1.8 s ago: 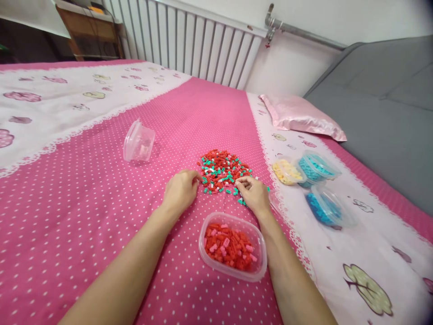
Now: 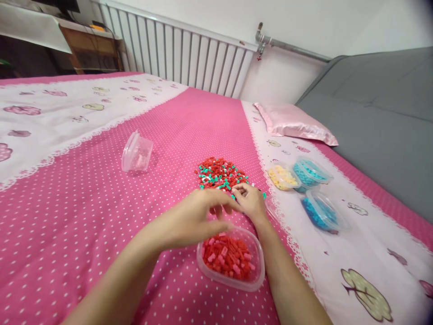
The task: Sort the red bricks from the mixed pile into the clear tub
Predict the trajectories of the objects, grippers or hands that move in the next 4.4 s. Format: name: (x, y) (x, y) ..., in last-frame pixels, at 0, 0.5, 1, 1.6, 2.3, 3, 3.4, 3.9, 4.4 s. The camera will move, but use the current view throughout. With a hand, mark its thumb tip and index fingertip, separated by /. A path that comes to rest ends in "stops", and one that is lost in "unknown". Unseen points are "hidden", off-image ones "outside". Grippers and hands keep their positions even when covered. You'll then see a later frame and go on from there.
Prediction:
left hand: (232, 222)/(241, 214) (207, 195)/(216, 190) (201, 194)/(204, 195) (228, 201)/(233, 202) (198, 190)/(201, 187) (199, 193)/(204, 192) (200, 189)/(205, 186) (233, 202)/(242, 198) (200, 186)/(208, 186)

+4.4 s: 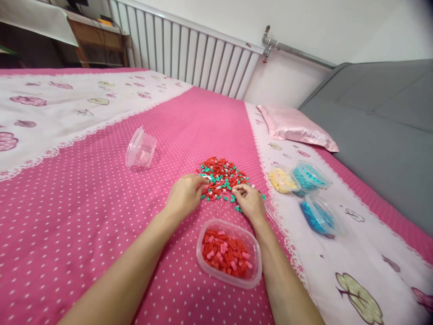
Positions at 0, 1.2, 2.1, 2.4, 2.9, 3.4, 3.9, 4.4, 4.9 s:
pile of mixed red, teal and white bricks: (221, 178) (221, 178) (221, 178) (221, 178) (221, 178) (221, 178) (221, 178) (220, 178) (216, 187)
left hand: (202, 185)/(209, 184) (201, 190)/(204, 193) (204, 191)/(205, 193) (201, 191)/(204, 193) (201, 192)/(205, 191) (231, 220)/(249, 217) (198, 176)/(195, 171) (200, 178)/(194, 169) (207, 183)/(199, 170)
right hand: (234, 190)/(233, 191) (235, 190)/(232, 191) (235, 190)/(232, 191) (234, 190)/(232, 191) (234, 190)/(233, 191) (235, 189)/(232, 190) (242, 182)/(240, 182) (225, 152)/(223, 151) (200, 174)/(199, 177)

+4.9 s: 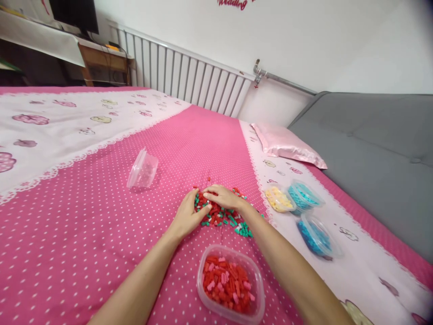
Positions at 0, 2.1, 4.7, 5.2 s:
pile of mixed red, teal and white bricks: (219, 210) (228, 223) (230, 230) (230, 230)
left hand: (210, 205)/(201, 191) (214, 201)/(219, 198) unknown
right hand: (203, 195)/(201, 198) (240, 201)/(235, 199) outside outside

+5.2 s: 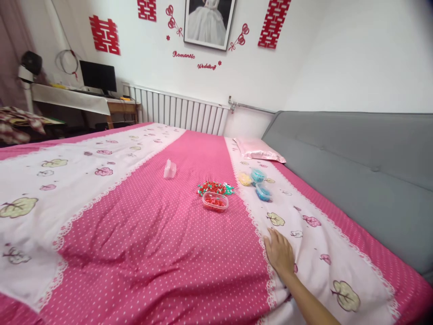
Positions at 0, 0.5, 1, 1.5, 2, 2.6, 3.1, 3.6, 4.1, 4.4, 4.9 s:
clear tub of red and pink bricks: (215, 201) (215, 201) (215, 201) (211, 204) (202, 203) stops
right hand: (266, 238)/(269, 230) (270, 218)/(275, 213) (222, 176)/(223, 172) (214, 198)/(216, 203) unknown

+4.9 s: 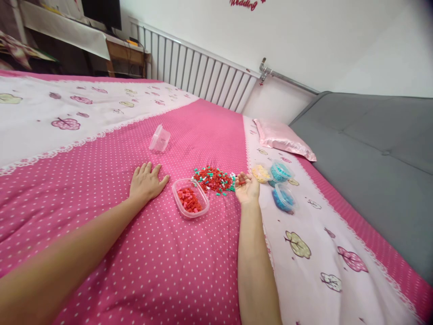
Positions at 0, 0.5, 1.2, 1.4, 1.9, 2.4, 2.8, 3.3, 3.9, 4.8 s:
small handful of red bricks: (242, 181) (238, 183) (232, 185) (235, 182) hidden hidden hidden (234, 183) hidden hidden
right hand: (246, 174)/(243, 174) (220, 186)/(221, 185) (229, 173)/(230, 174) (237, 172)/(237, 173) (221, 182)/(224, 181) (217, 191)/(220, 191) (225, 177)/(225, 177) (232, 173)/(234, 174) (227, 176)/(228, 177) (217, 187)/(217, 187)

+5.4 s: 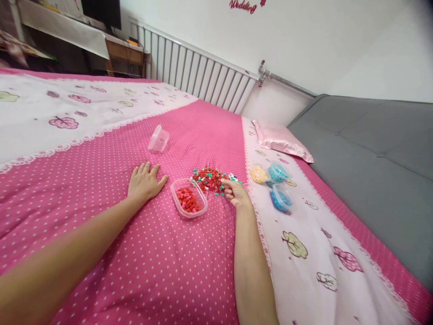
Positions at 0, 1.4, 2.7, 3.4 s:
right hand: (221, 180)/(224, 182) (207, 164)/(195, 169) (227, 190)/(228, 186) (227, 190)/(227, 187)

